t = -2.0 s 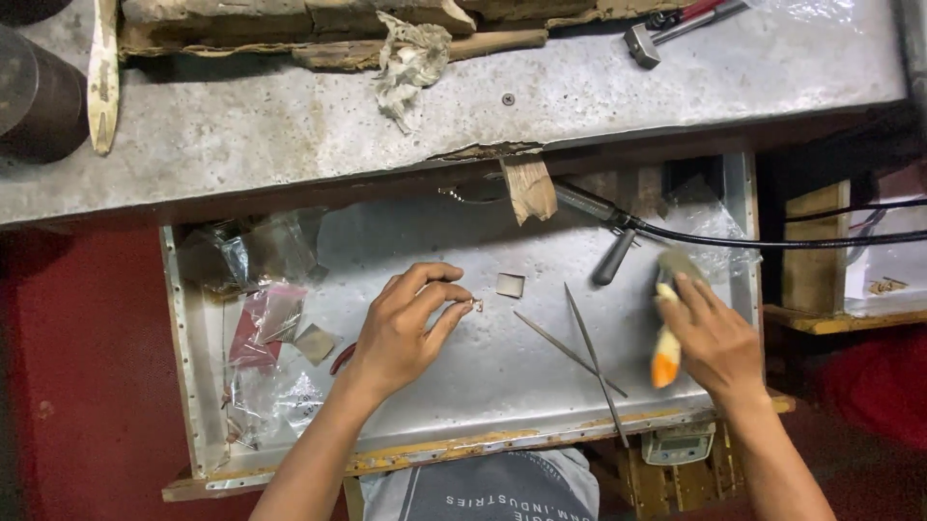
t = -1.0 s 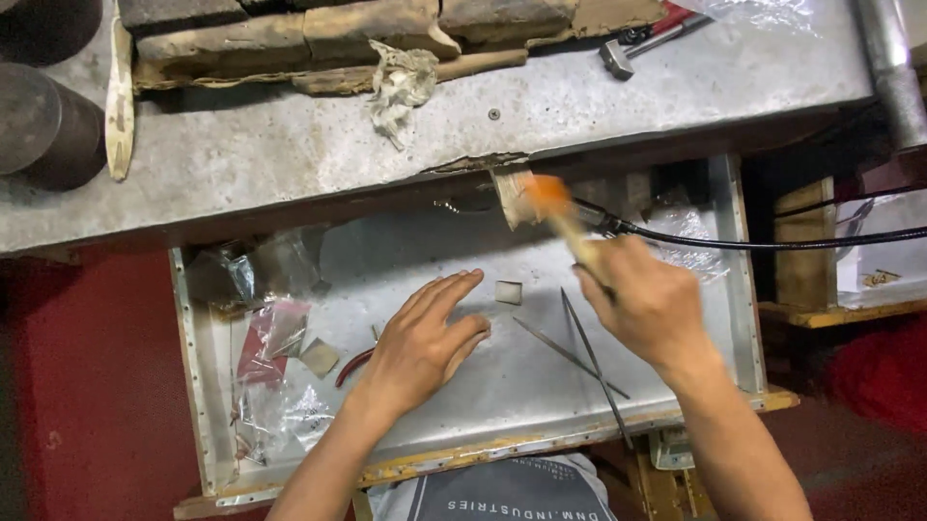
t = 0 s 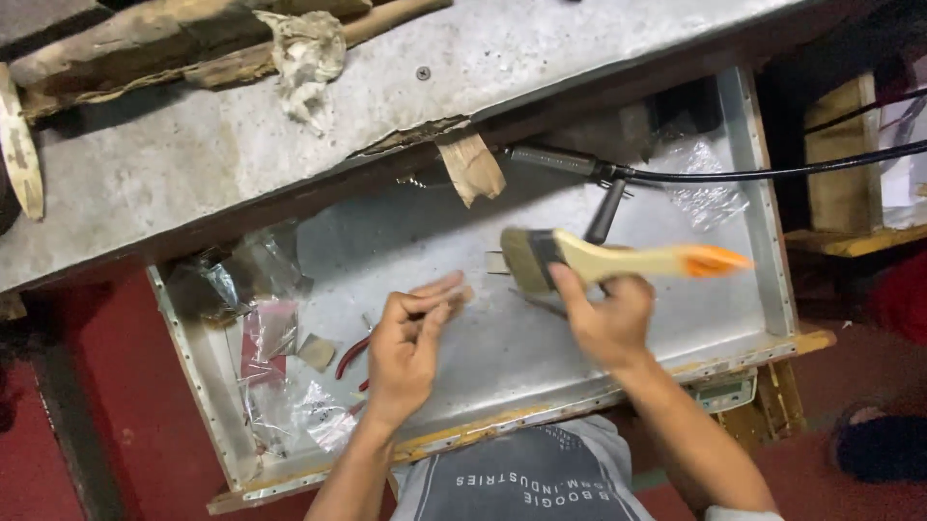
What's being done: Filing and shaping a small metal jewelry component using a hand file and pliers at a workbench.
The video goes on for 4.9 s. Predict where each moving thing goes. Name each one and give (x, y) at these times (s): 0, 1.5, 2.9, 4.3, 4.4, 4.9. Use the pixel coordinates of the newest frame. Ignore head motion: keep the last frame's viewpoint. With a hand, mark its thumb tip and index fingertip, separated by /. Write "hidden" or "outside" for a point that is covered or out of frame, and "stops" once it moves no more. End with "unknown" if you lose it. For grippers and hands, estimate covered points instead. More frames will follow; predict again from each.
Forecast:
paintbrush with orange-tipped handle: (601, 262) (667, 296) (658, 289) (534, 375) (600, 347) (671, 325)
small gold jewelry piece: (463, 294) (497, 336) (460, 312) hidden hidden hidden
left hand: (452, 306)/(454, 306) (492, 337)/(496, 327) (458, 306)/(459, 291) (494, 308)/(517, 253) (512, 314)/(511, 268) (481, 304)/(479, 292)
right hand: (533, 285)/(562, 281) (684, 290)/(657, 263) (719, 364)/(725, 370) (541, 333)/(563, 302) (607, 339)/(631, 335) (692, 339)/(694, 326)

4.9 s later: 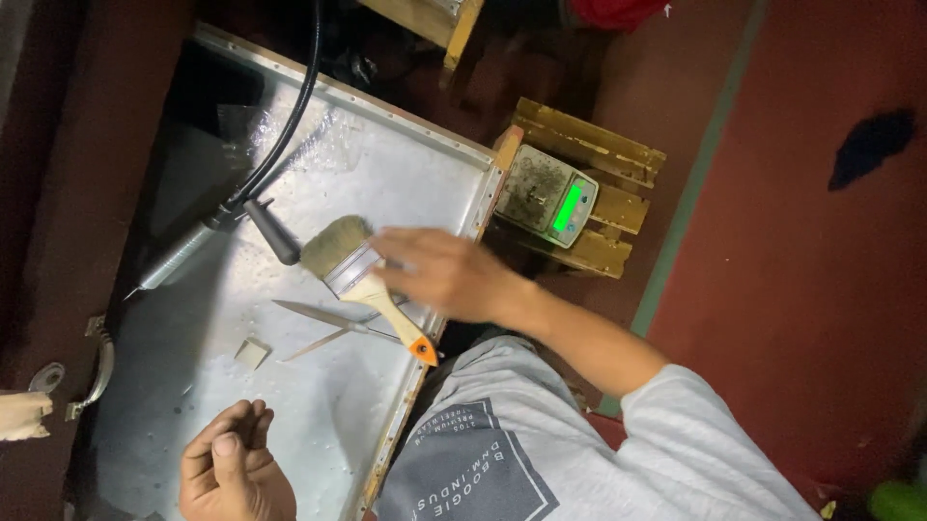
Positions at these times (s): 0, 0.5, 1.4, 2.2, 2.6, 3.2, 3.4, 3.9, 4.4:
broad pointed metal hand file: (348, 324) (348, 324) (348, 324) (321, 310) (213, 464) (191, 380) (167, 391) (151, 385) (129, 388)
small gold jewelry piece: hidden hidden (238, 443) (176, 461) (188, 485) (127, 433) (67, 416) (75, 418) (79, 410)
left hand: (228, 436)/(229, 421) (205, 458)/(208, 441) (244, 455)/(212, 453) (171, 473)/(167, 469) (195, 486)/(153, 486) (130, 442)/(122, 445) (76, 427)/(62, 432) (74, 430)/(70, 424) (69, 421)/(81, 408)
right hand: (407, 271)/(388, 268) (551, 204)/(562, 208) (251, 430)/(252, 413) (340, 332)/(334, 315) (201, 479)/(207, 459) (211, 397)/(191, 381) (227, 391)/(167, 395) (206, 378)/(157, 396) (174, 376)/(126, 398)

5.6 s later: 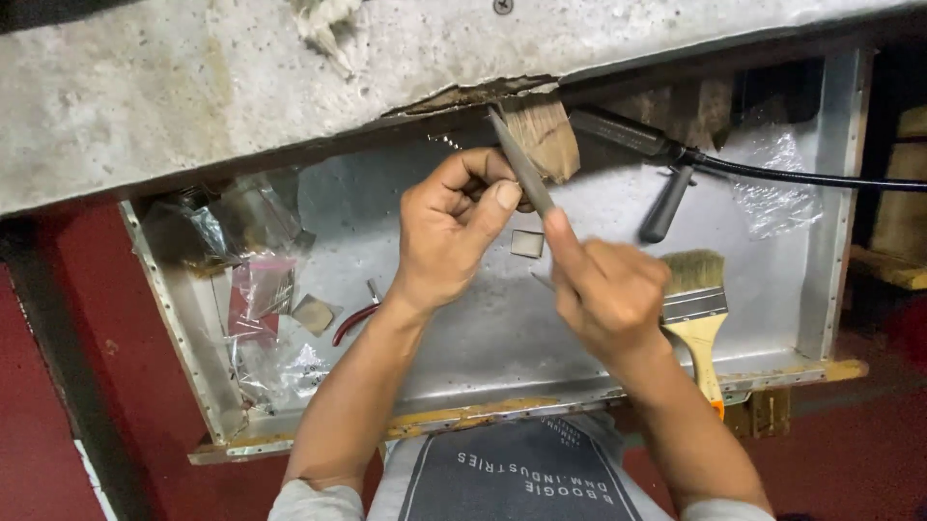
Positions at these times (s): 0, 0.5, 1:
broad pointed metal hand file: (527, 174) (558, 226) (526, 172)
right hand: (574, 241)/(550, 221) (587, 262)/(563, 242) (584, 235)/(560, 219)

